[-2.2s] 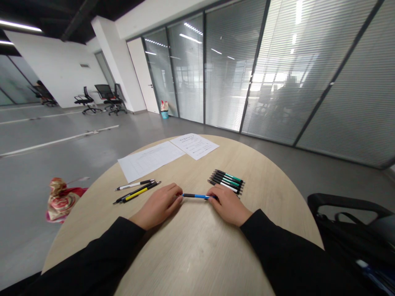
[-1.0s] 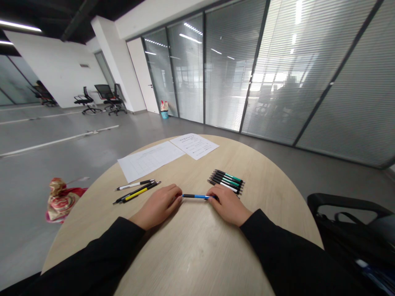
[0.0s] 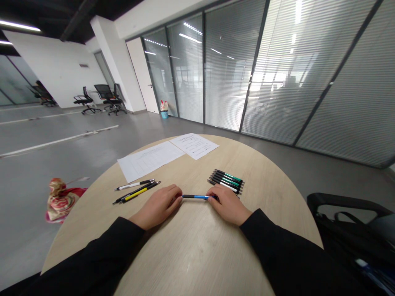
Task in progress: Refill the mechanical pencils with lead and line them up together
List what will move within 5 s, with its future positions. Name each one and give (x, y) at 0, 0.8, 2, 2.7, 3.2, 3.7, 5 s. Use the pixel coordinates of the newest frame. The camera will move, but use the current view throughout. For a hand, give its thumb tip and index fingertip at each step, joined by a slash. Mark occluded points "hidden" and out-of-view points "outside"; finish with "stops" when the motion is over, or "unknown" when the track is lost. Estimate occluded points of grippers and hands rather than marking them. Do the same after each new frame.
left hand: (182, 197)/(181, 201) (181, 198)/(180, 202) (176, 190)/(174, 193) (182, 191)/(177, 196) (182, 190)/(179, 194) (182, 196)/(180, 195) (185, 201)/(181, 193)

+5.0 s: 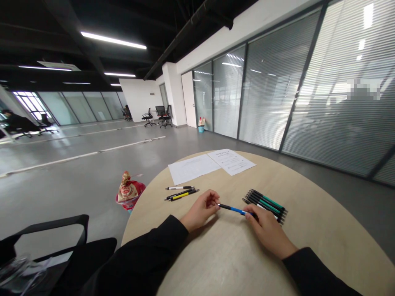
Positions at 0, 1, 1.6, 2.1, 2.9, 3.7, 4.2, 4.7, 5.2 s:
blue mechanical pencil with black grip: (234, 209) (233, 208) (233, 206) (234, 205) (233, 206) (228, 205) (223, 212) stops
left hand: (223, 209)/(219, 201) (222, 208)/(218, 204) (221, 201)/(213, 212) (219, 197)/(216, 210) (221, 200)/(216, 212) (218, 195)/(214, 201) (224, 203)/(224, 208) (228, 209)/(224, 217) (228, 209)/(225, 217)
right hand: (247, 213)/(243, 215) (246, 213)/(243, 214) (246, 209)/(243, 210) (246, 209)/(243, 210) (246, 210)/(243, 211) (241, 219)/(231, 208) (223, 244)/(225, 239) (222, 244)/(227, 241) (225, 239)/(226, 240)

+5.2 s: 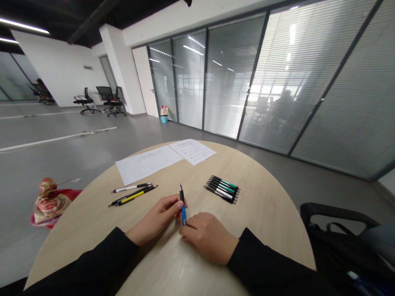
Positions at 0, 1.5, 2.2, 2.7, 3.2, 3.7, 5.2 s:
blue mechanical pencil with black grip: (183, 207) (182, 206) (184, 201) (194, 204) (214, 197) stops
left hand: (186, 204)/(184, 213) (184, 201)/(180, 211) (177, 193)/(177, 194) (184, 202)/(180, 205) (180, 201)/(179, 202) (180, 202)/(179, 204) (182, 203)/(180, 208)
right hand: (185, 235)/(186, 236) (188, 234)/(189, 235) (197, 213)/(194, 209) (210, 207)/(208, 208) (230, 200)/(228, 204) stops

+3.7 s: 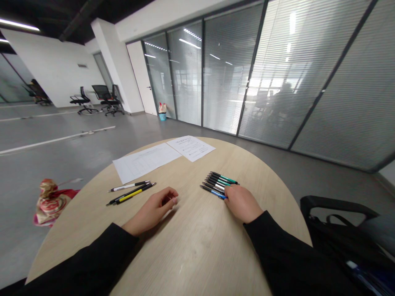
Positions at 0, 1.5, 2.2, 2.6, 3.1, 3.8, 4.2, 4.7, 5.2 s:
white mechanical pencil with black grip: (130, 186) (130, 186) (130, 186) (130, 186) (130, 186) (130, 186) (118, 192) (113, 202) (127, 194)
left hand: (178, 199)/(177, 201) (180, 200)/(178, 205) (180, 201)/(179, 206) (180, 201)/(179, 206) (180, 201)/(179, 206) (158, 187)/(159, 187) (146, 186)/(149, 186) (147, 184)/(148, 186) (164, 190)/(170, 190)
right hand: (229, 196)/(228, 198) (228, 196)/(229, 199) (228, 196)/(226, 196) (228, 195)/(224, 193) (226, 194)/(224, 193) (211, 204)/(209, 208) (205, 213)/(204, 216) (205, 212)/(204, 216) (197, 208)/(190, 205)

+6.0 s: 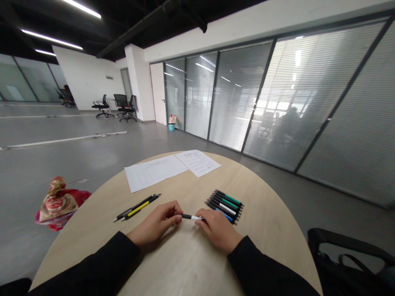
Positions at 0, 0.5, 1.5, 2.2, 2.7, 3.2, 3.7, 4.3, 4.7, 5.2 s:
white mechanical pencil with black grip: (194, 217) (193, 208) stops
left hand: (183, 217)/(179, 221) (180, 209)/(175, 211) stops
right hand: (196, 221)/(195, 220) (203, 212)/(199, 211) (213, 211)/(209, 211) (214, 210)/(211, 210) (215, 210)/(212, 211) (215, 210)/(212, 212) (214, 210)/(212, 215) (213, 209)/(212, 217) stops

